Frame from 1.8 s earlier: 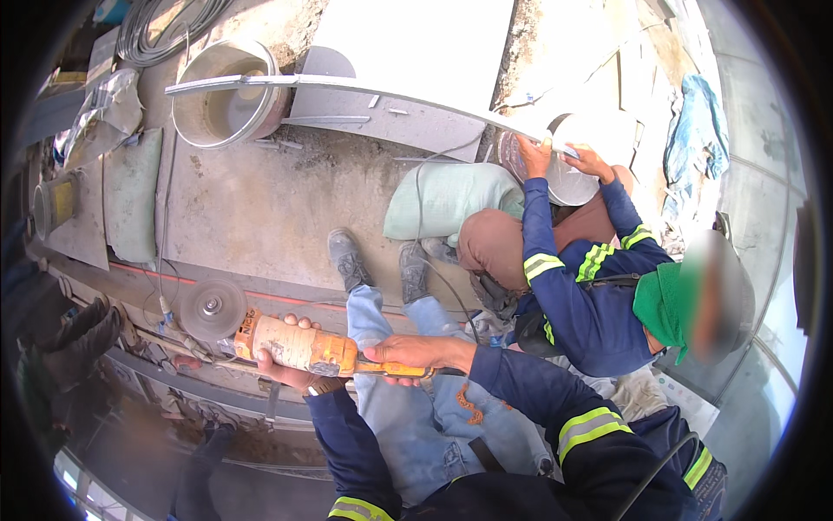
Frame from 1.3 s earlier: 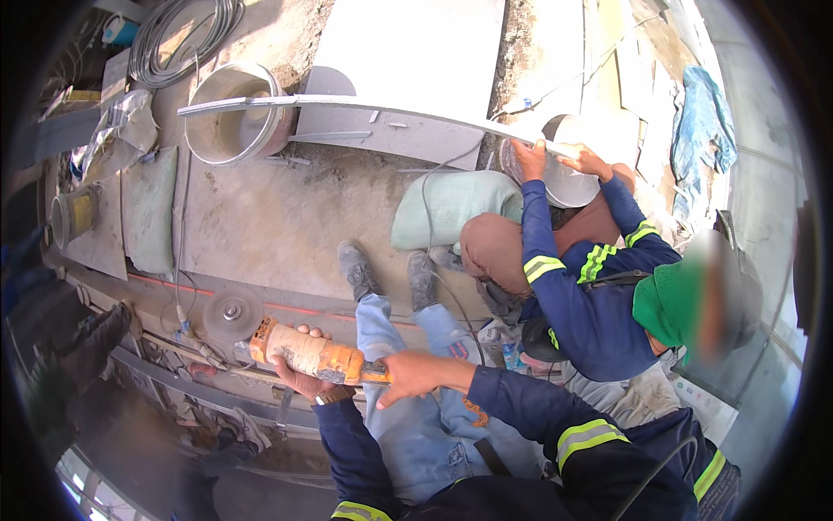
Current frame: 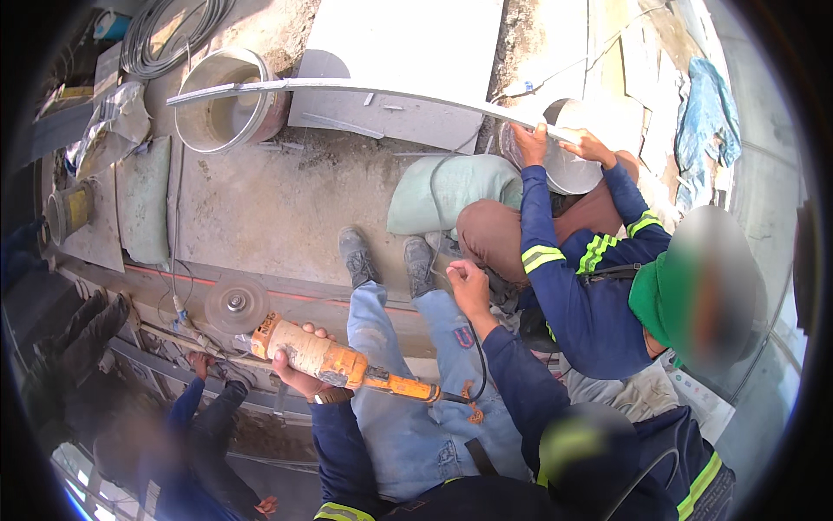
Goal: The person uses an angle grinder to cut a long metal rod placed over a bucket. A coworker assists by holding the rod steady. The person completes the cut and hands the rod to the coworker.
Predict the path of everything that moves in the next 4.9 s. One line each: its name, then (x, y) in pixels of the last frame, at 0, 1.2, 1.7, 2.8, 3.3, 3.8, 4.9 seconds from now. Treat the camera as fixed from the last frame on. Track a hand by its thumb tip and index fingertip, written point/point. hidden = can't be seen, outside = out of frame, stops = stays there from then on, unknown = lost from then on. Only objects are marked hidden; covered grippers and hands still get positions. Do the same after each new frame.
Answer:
orange angle grinder: (319, 357) (324, 249) (317, 247) (338, 264) stops
long gray rod: (384, 90) (404, 88) (400, 88) (397, 95) (391, 94) (392, 93) (363, 91)
left hand: (276, 351)/(293, 320) (285, 243)/(305, 224) (279, 241)/(299, 222) (304, 258)/(319, 237) stops
right hand: (450, 267)/(452, 264) (433, 111)/(445, 100) (431, 105)/(442, 98) (435, 107)/(441, 100) (433, 106)/(441, 95) (438, 105)/(448, 98) (446, 109)/(453, 97)

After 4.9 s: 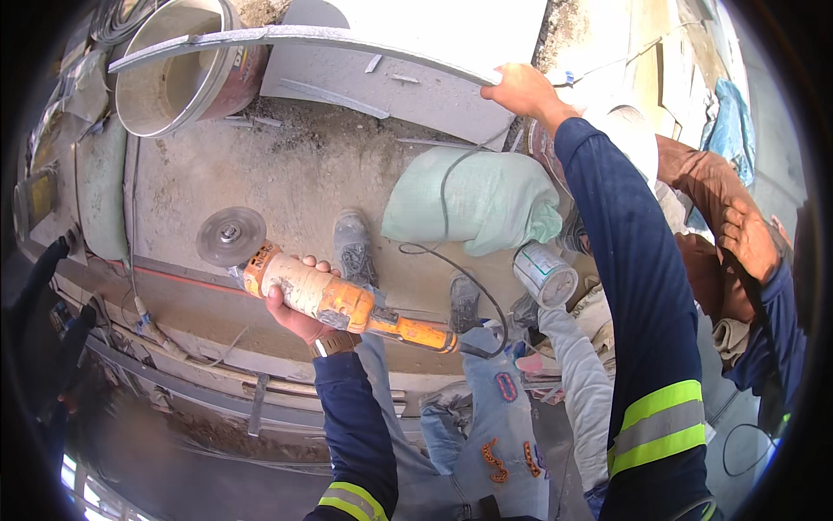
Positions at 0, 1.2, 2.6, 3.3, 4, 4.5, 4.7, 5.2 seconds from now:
orange angle grinder: (323, 297) (274, 281) (316, 323) (295, 307) (290, 306) (317, 312) (321, 276) (297, 242)
long gray rod: (377, 44) (417, 63) (435, 72) (436, 58) (415, 55) (417, 94) (419, 91) (426, 93)
left hand: (270, 289)/(295, 256) (226, 309)/(235, 254) (280, 389)/(265, 316) (240, 356)/(237, 291) (241, 361)/(237, 297) (267, 389)/(247, 319) (260, 357)/(250, 274) (230, 279)/(232, 224)
right hand: (488, 91)/(495, 77) (505, 116)/(512, 99) (494, 108)/(495, 93) (517, 114)/(530, 94) (510, 114)/(521, 96) (491, 133)/(487, 109) (494, 133)/(486, 109) (513, 144)/(502, 123)

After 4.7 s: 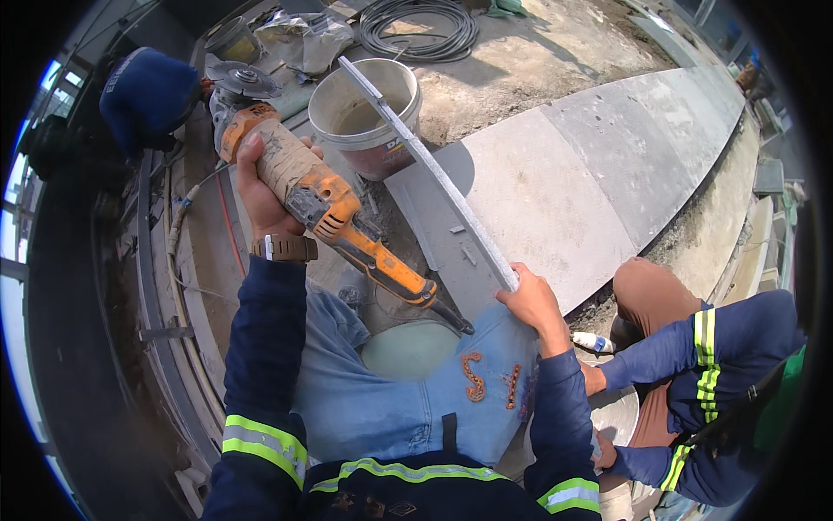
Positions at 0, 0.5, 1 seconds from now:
long gray rod: (469, 219) (476, 239) (453, 227)
left hand: (248, 142)/(292, 138) (278, 148)/(307, 148) (268, 151)/(300, 150)
right hand: (502, 291)/(510, 275) (514, 318)/(517, 297) (477, 289)/(491, 277)

